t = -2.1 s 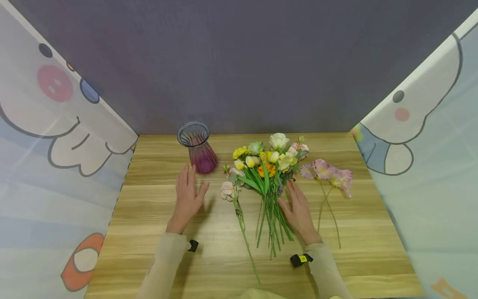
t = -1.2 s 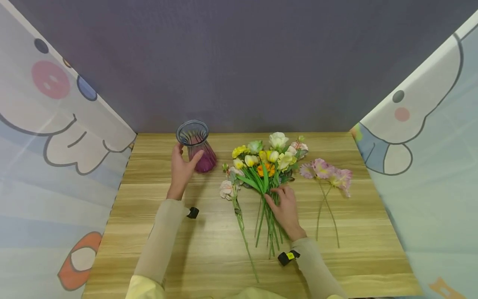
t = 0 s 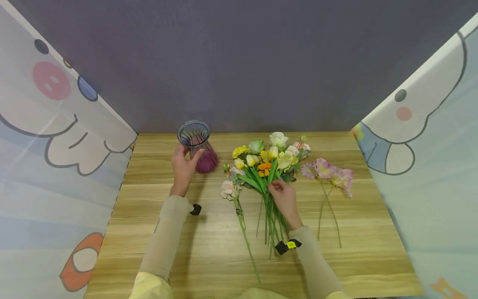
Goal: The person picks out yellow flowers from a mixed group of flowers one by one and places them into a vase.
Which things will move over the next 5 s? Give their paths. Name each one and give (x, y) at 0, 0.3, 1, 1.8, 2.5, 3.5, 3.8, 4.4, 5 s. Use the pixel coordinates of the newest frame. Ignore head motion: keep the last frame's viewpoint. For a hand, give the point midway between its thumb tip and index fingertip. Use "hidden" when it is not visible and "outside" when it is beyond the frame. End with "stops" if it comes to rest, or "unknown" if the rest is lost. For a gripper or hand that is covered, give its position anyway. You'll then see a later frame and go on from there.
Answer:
pale yellow tulip: (273, 152) (276, 141) (314, 78) (214, 102) (215, 117) stops
pale yellow tulip: (252, 160) (252, 160) (252, 160) (252, 160) (252, 160) (252, 160) (254, 161) (253, 163) (261, 142)
right hand: (270, 187) (268, 177) (267, 113) (208, 124) (223, 165) (257, 180) (260, 180) (259, 181) (262, 161)

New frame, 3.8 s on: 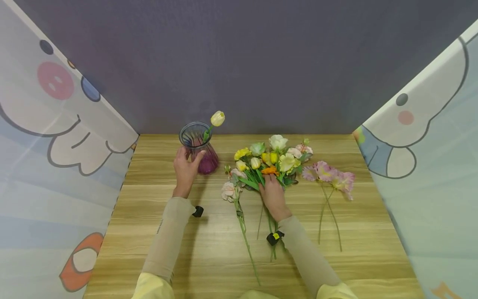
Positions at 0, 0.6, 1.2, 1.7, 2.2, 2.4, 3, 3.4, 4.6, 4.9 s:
pale yellow tulip: (255, 163) (254, 165) (263, 144) (285, 112) (307, 98) (314, 97) (298, 81) (273, 84) (214, 126) (214, 126)
right hand: (261, 182) (259, 183) (263, 163) (269, 132) (279, 109) (280, 106) (262, 99) (245, 103) (237, 185) (260, 188)

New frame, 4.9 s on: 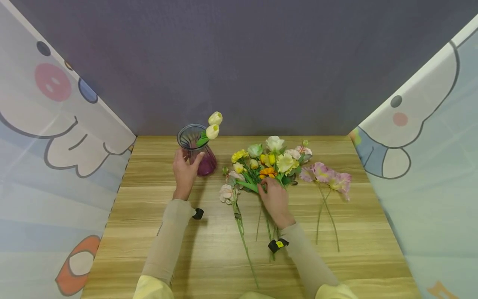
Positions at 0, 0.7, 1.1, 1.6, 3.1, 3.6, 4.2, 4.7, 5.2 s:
orange ruffled flower: (267, 173) (269, 174) (271, 163) (304, 123) (208, 143) (205, 136) stops
right hand: (259, 189) (272, 193) (274, 180) (288, 137) (218, 152) (226, 166) (238, 178) (247, 182) (250, 182)

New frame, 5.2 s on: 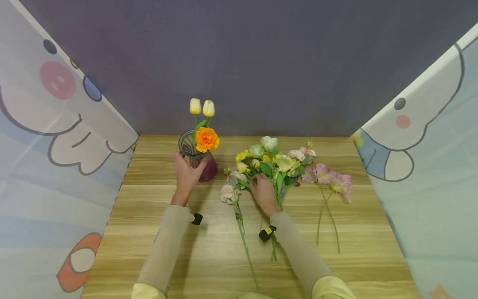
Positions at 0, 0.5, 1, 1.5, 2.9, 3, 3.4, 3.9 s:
pale yellow tulip: (242, 167) (256, 142) (321, 110) (308, 95) (214, 128) stops
right hand: (251, 182) (261, 160) (296, 125) (281, 110) (224, 176) (226, 179) (240, 188) (262, 188)

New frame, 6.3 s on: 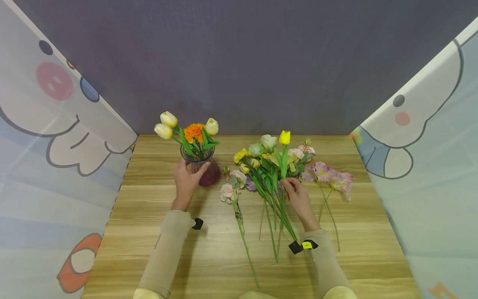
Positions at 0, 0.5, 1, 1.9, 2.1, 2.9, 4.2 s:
bright yellow tulip: (285, 138) (320, 117) (322, 91) (264, 103) (265, 103) (214, 140) (214, 140)
right hand: (284, 183) (283, 160) (257, 126) (228, 130) (235, 124) (224, 159) (282, 180)

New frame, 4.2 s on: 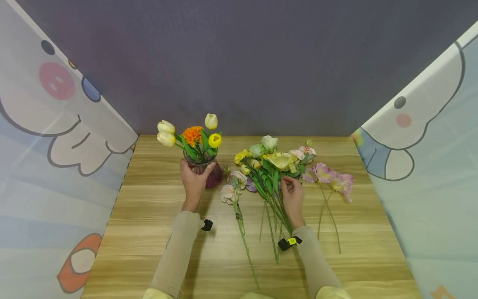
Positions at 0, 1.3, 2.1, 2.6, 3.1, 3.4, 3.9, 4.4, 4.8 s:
large yellow iris: (280, 160) (280, 160) (302, 132) (270, 134) (225, 131) stops
right hand: (283, 181) (281, 185) (269, 154) (234, 149) (215, 148) (216, 154) (218, 140) unknown

